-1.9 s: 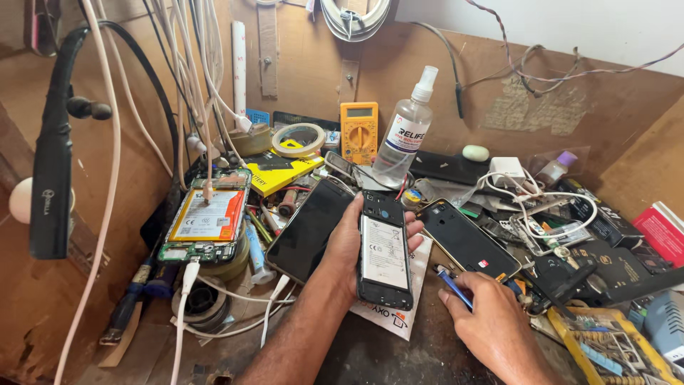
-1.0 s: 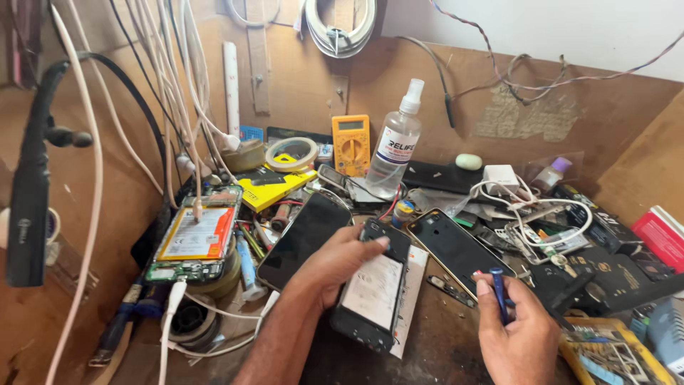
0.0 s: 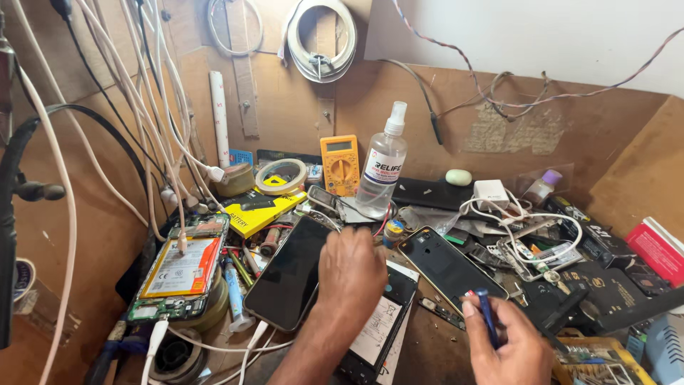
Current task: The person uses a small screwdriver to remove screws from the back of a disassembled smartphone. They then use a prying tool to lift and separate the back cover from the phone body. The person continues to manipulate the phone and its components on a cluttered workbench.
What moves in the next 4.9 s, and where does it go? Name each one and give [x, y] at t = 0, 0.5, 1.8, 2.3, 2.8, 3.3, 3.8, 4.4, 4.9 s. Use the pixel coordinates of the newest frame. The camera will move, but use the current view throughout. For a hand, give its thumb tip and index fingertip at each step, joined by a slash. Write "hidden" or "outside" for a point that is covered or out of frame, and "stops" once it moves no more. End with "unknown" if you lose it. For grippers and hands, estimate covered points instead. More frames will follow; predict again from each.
small blue screwdriver: [488, 318] [506, 265] [588, 265] [583, 268] [549, 278] [496, 291] [497, 289] [483, 280] [478, 271]
black phone back cover with gold rim: [449, 271] [453, 275] [534, 260] [535, 265] stops
left hand: [382, 252]/[368, 248] [388, 235]/[384, 231] [380, 238]/[377, 234] stops
right hand: [467, 303]/[472, 296] [485, 275]/[502, 278] [578, 278]/[595, 285] [573, 281]/[588, 284] [514, 281]/[527, 281] [484, 299]/[486, 293] [485, 295]/[481, 290] [472, 287]/[476, 282] [473, 282]/[463, 268]

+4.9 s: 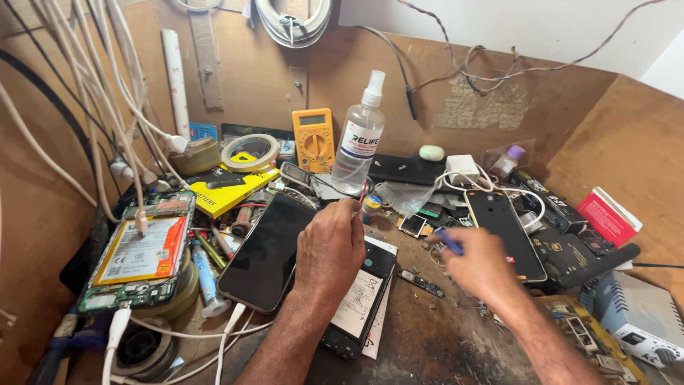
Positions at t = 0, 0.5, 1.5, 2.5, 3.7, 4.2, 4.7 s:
small blue screwdriver: [451, 244] [468, 252] [459, 245] [476, 255] [443, 246] [471, 243] [458, 259]
right hand: [447, 255]/[436, 242] [456, 262]/[459, 260] [456, 253]/[445, 250] [474, 266]/[470, 261] [426, 260]/[437, 261] [462, 251]/[467, 259] [443, 265]/[456, 275]

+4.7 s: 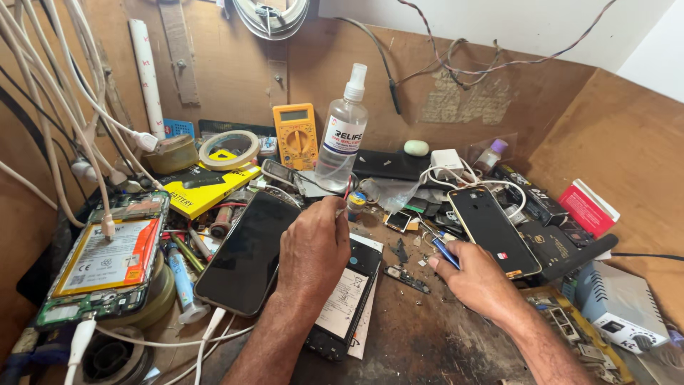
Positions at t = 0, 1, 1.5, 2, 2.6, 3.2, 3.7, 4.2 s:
small blue screwdriver: [446, 253] [465, 259] [471, 259] [484, 252] [489, 263] [489, 263] [476, 266] [479, 264]
right hand: [431, 260]/[443, 269] [444, 270]/[454, 281] [449, 273]/[457, 276] [468, 263]/[464, 267] [475, 271]/[471, 271] [478, 273]/[470, 269] [473, 275]/[469, 265] [471, 275]/[464, 272]

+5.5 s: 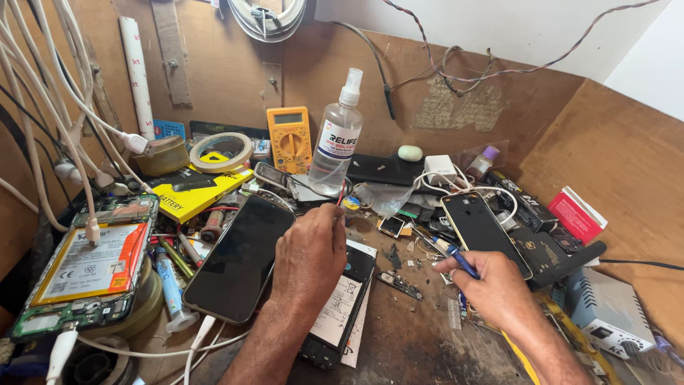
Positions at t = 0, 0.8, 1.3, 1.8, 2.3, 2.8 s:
small blue screwdriver: [464, 263] [428, 262] [438, 261] [437, 257] [441, 257] [433, 256]
right hand: [451, 272]/[441, 268] [411, 272]/[422, 277] [422, 272]/[432, 274] [418, 267]/[432, 274] [426, 263]/[438, 274] [414, 272]/[423, 273]

